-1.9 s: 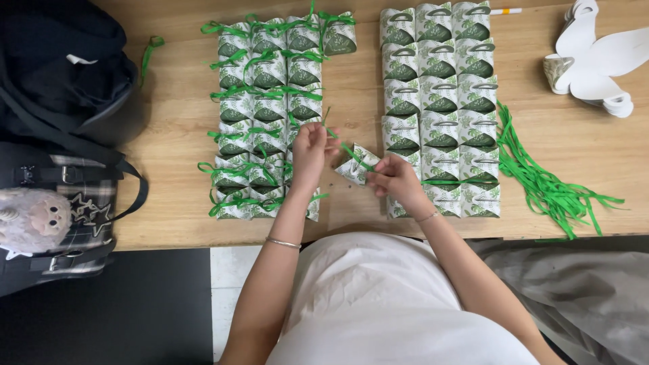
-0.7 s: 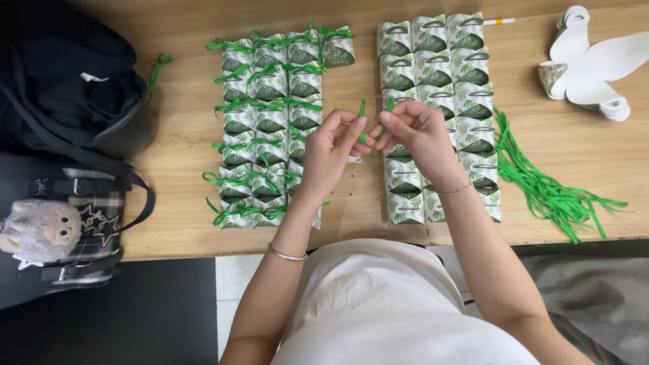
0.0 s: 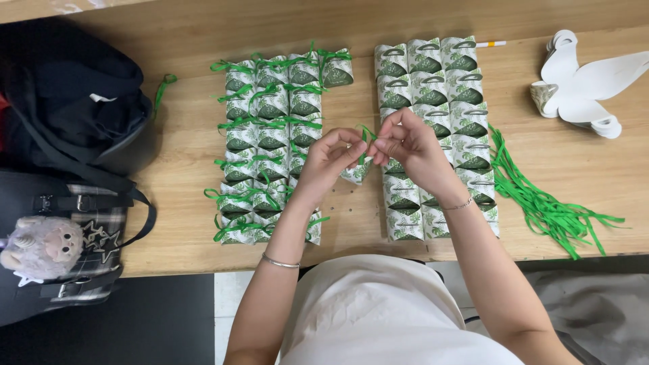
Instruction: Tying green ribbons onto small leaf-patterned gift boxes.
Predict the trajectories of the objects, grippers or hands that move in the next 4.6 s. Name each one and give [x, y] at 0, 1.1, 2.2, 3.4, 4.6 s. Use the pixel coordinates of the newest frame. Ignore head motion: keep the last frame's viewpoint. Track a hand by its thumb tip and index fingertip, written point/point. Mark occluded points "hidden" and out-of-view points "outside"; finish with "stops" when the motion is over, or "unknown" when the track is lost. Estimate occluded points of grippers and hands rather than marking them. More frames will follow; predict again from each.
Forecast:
leaf-patterned gift box: [356, 170] [362, 171] [354, 168] [354, 175] [359, 185]
green ribbon: [366, 137] [364, 153] [356, 165] [353, 172] [358, 163]
left hand: [362, 147]/[362, 147] [361, 153]/[350, 152] [250, 167]/[248, 168] [340, 178]/[335, 176] [352, 173]/[354, 167]
right hand: [378, 142]/[384, 137] [373, 153]/[369, 148] [457, 164]/[463, 171] [370, 173]/[374, 173] [367, 156]/[362, 154]

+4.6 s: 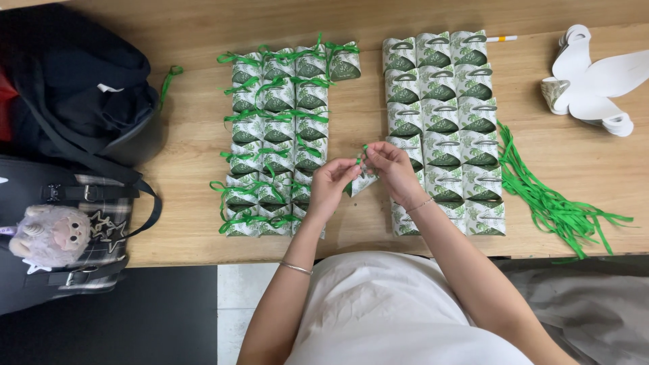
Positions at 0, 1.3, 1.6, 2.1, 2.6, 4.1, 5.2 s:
leaf-patterned gift box: [362, 180] [357, 177] [356, 182] [357, 181] [357, 176] [356, 93] [352, 90]
green ribbon: [362, 158] [360, 163] [357, 170] [356, 168] [358, 170] [366, 83] [354, 79]
leaf-patterned gift box: [404, 223] [404, 223] [404, 223] [404, 223] [404, 223] [404, 223] [371, 176]
left hand: [356, 168]/[358, 162] [358, 166]/[353, 162] [355, 171]/[352, 168] [353, 167]/[353, 174] [344, 165]/[338, 162] [358, 92]/[354, 64] [364, 178]/[357, 178]
right hand: [371, 151]/[366, 149] [360, 172]/[366, 161] [361, 169]/[367, 163] [367, 169]/[371, 172] [383, 171]/[385, 174] [456, 167]/[454, 162] [515, 161]/[513, 157]

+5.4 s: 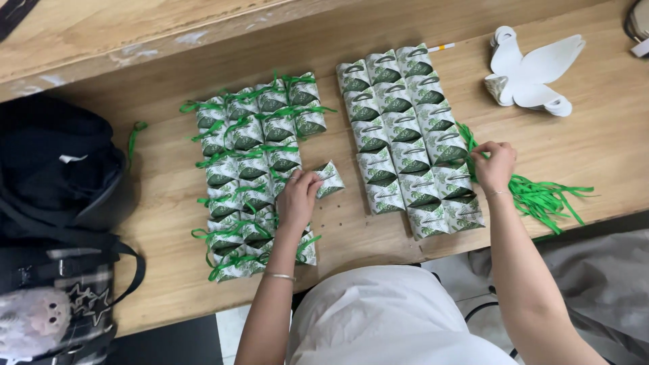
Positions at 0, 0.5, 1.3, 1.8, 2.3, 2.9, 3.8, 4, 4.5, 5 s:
leaf-patterned gift box: [328, 180] [324, 174] [311, 175] [311, 175] [311, 175] [315, 184] [317, 182] [317, 182] [310, 187] [308, 189]
green ribbon: hidden [504, 132] [355, 193] [344, 184] [328, 213] [323, 227] [313, 178] [307, 175] [308, 177] [300, 169]
left hand: [321, 181]/[315, 182] [348, 191]/[335, 168] [290, 201]/[299, 202] [251, 209]/[258, 216] [302, 230]/[293, 235] [317, 186]/[314, 181] [277, 166]/[276, 168] [260, 165]/[257, 165] [284, 158]/[271, 146] [288, 152]/[282, 143]
right hand: [473, 154]/[476, 151] [530, 120]/[535, 124] [394, 192]/[396, 197] [444, 162]/[433, 176] [424, 137]/[416, 132] [323, 183]/[327, 183] [344, 184]/[342, 179] [352, 181]/[347, 179] [357, 162]/[338, 162] [338, 168]/[329, 166]

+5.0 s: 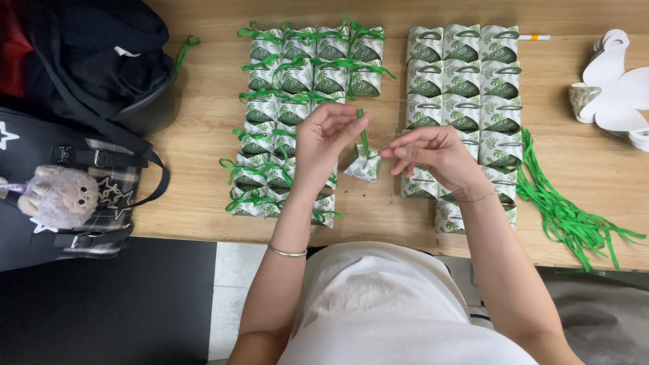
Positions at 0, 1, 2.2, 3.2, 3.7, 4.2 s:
leaf-patterned gift box: [363, 164] [365, 163] [366, 161] [378, 175] [378, 181] [383, 184]
green ribbon: [364, 142] [369, 139] [366, 156] [382, 171] stops
left hand: [358, 122]/[354, 110] [378, 140]/[369, 121] [276, 148]/[271, 146] [377, 176]/[378, 158] [368, 179]/[364, 180] [366, 171]/[373, 176]
right hand: [402, 151]/[393, 147] [386, 143]/[380, 130] [460, 163]/[466, 167] [380, 180]/[384, 164] [388, 179]/[395, 174] [397, 175]/[393, 175]

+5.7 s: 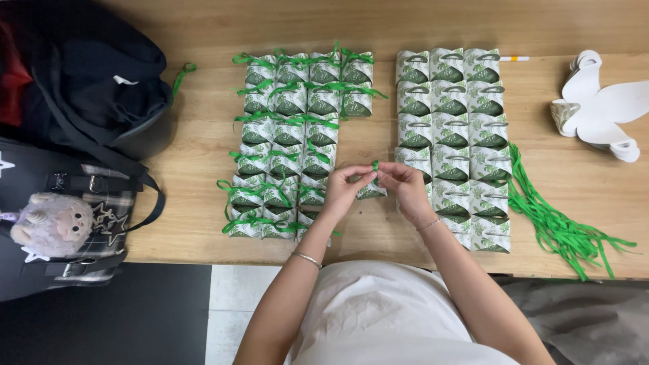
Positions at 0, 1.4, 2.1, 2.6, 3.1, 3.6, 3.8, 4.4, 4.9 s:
leaf-patterned gift box: [371, 188] [369, 192] [370, 188] [368, 187] [368, 183] [375, 181] [373, 170] [359, 131] [377, 127]
green ribbon: [375, 170] [372, 172] [379, 175] [370, 179] [373, 175] [383, 177] [384, 178] [368, 129] [383, 121]
left hand: [373, 175]/[373, 167] [372, 178]/[367, 176] [374, 181]/[368, 179] [370, 175]/[372, 179] [355, 172]/[351, 168] [380, 192]/[369, 174] [372, 179]/[371, 169] [341, 147]/[367, 110] [360, 232]/[359, 221]
right hand: [381, 173]/[376, 166] [376, 179]/[376, 168] [380, 179]/[383, 165] [374, 184]/[374, 180] [392, 177]/[400, 176] [403, 183]/[405, 181] [402, 206]/[401, 201] [415, 210]/[414, 204] [431, 202]/[431, 187]

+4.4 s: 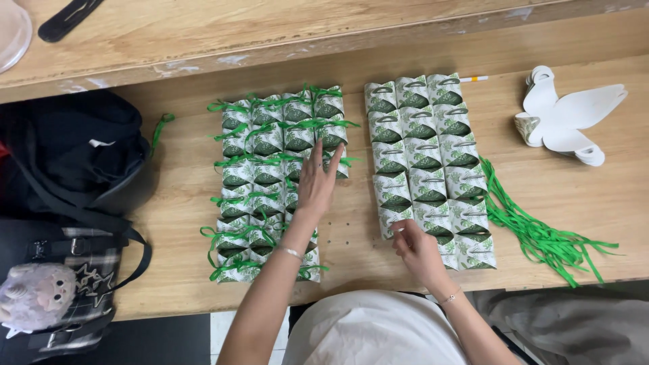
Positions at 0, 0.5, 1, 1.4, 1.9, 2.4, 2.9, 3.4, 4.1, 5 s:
leaf-patterned gift box: [336, 162] [351, 158] stops
green ribbon: [344, 160] [355, 152] stops
leaf-patterned gift box: [396, 221] [407, 214] [391, 213] [371, 184] [381, 186] [381, 186] [381, 186] [381, 186] [368, 224] [364, 223]
green ribbon: hidden hidden hidden hidden hidden hidden [510, 165] outside [434, 210] [398, 233]
left hand: [320, 180]/[340, 144] [345, 264]/[344, 254] [359, 267]/[360, 264] [348, 268]/[352, 266] [325, 263]/[327, 261] [398, 245]/[397, 242] [418, 269]/[416, 266] [400, 222]/[391, 194] [368, 233]/[363, 229] [364, 228]/[360, 228]
right hand: [397, 236]/[395, 229] [410, 228]/[409, 213] [401, 213]/[396, 208] [379, 188]/[374, 181] [450, 238]/[452, 227] [531, 180]/[535, 183] [514, 161]/[515, 162] outside [381, 228]/[384, 231] [377, 238]/[372, 229]

